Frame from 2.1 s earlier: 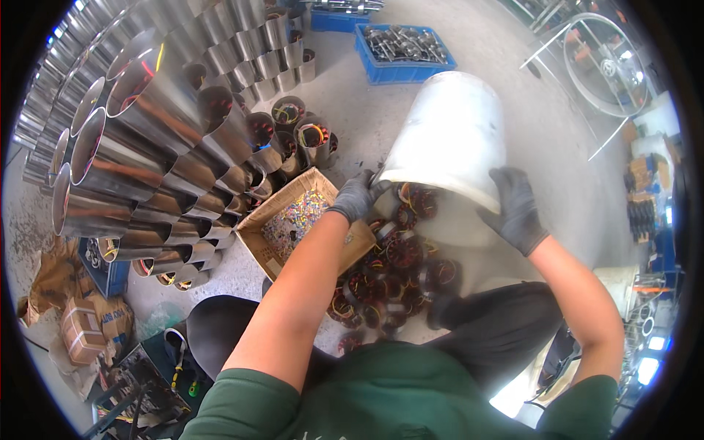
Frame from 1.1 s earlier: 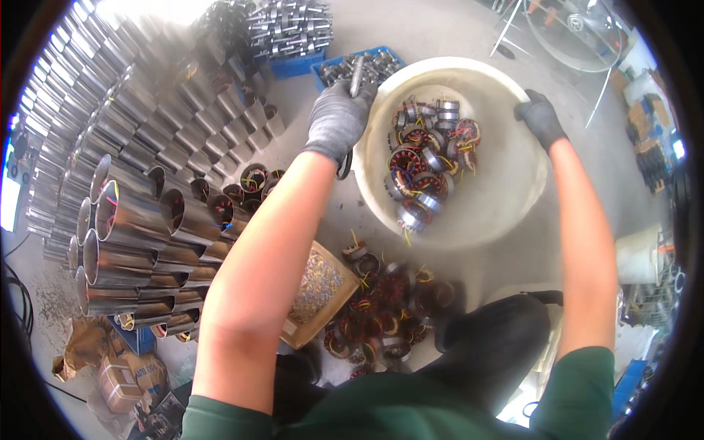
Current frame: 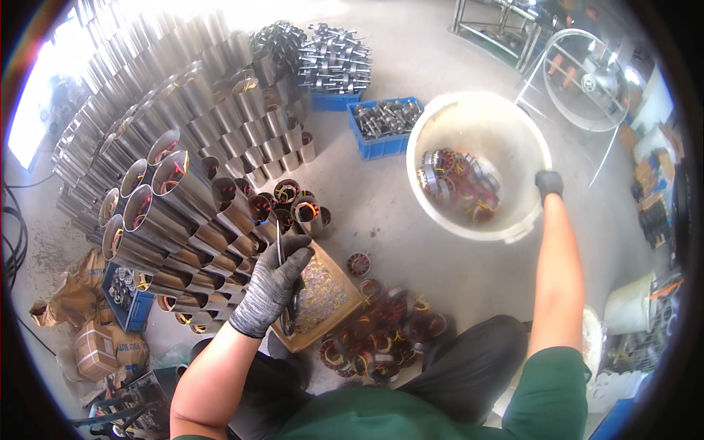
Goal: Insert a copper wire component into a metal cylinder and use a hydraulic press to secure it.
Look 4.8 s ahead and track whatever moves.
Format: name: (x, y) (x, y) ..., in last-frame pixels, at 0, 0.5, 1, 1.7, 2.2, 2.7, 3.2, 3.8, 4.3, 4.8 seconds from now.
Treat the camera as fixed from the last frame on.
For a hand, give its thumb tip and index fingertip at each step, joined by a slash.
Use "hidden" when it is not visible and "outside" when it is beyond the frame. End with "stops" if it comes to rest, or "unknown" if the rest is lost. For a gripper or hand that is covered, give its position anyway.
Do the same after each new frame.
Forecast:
white plastic bucket: (479, 165) (501, 161) (538, 194) (503, 225) stops
black-handled scissors: (285, 280) (291, 276) (310, 267) (341, 259) (317, 285) (344, 275) (365, 277) (351, 267) (329, 275) (282, 296)
copper wire stator with colored leads: hidden hidden hidden hidden hidden (342, 394) (342, 394) (319, 378) (298, 362) (265, 326)
left hand: (307, 251)/(308, 242) (318, 250)/(318, 243) (333, 245)/(334, 237) (345, 236)/(361, 226) (300, 237)/(327, 222) (300, 319)/(283, 284) (325, 396)/(326, 392) (360, 389)/(361, 390) (307, 367)/(306, 359) (280, 344)/(275, 324)
right hand: (541, 179)/(544, 179) (546, 198)/(545, 196) (558, 217)/(553, 215) (366, 286)/(370, 256) (330, 310)/(320, 265) (336, 284)/(337, 275) (353, 285)/(349, 262) (340, 274)/(337, 258) (318, 280)/(322, 266) (285, 308)/(263, 298)

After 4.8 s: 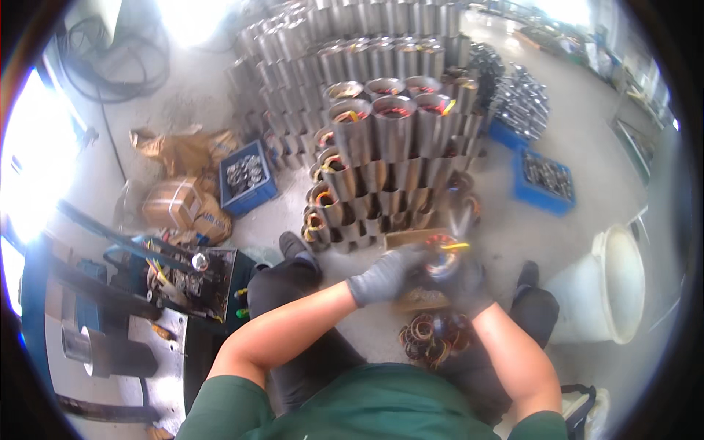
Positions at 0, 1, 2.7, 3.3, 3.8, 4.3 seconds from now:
black-handled scissors: (462, 242) (496, 278) (497, 277) (479, 276) (459, 271) (488, 271)
copper wire stator with colored leads: (440, 256) (468, 271) (472, 279) (457, 272) (445, 284) (469, 263)
left hand: (427, 282)/(437, 263) (321, 264)/(312, 269) (373, 254)/(370, 254) (415, 255)/(416, 248) (444, 278)/(447, 263) (433, 246)/(431, 240)
right hand: (467, 249)/(437, 239) (487, 256)/(469, 259) (488, 267)/(475, 265) (474, 258)/(457, 258) (460, 267)/(442, 265) (486, 255)/(470, 255)

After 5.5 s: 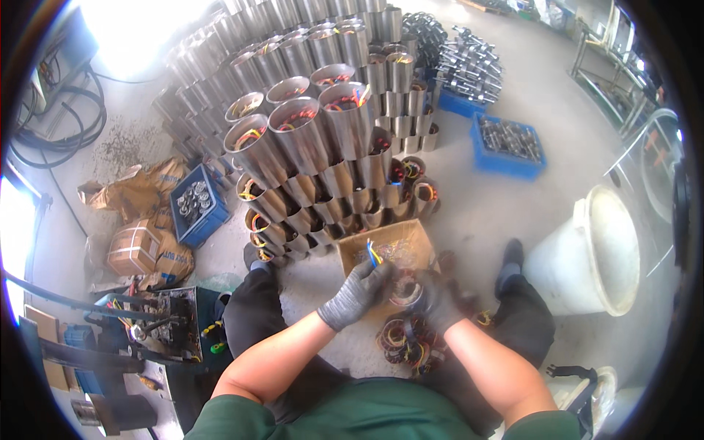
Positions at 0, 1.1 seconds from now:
black-handled scissors: (433, 280) (420, 287)
copper wire stator with colored leads: (404, 288) (375, 286)
left hand: (387, 262)/(396, 275) (377, 277)/(382, 278)

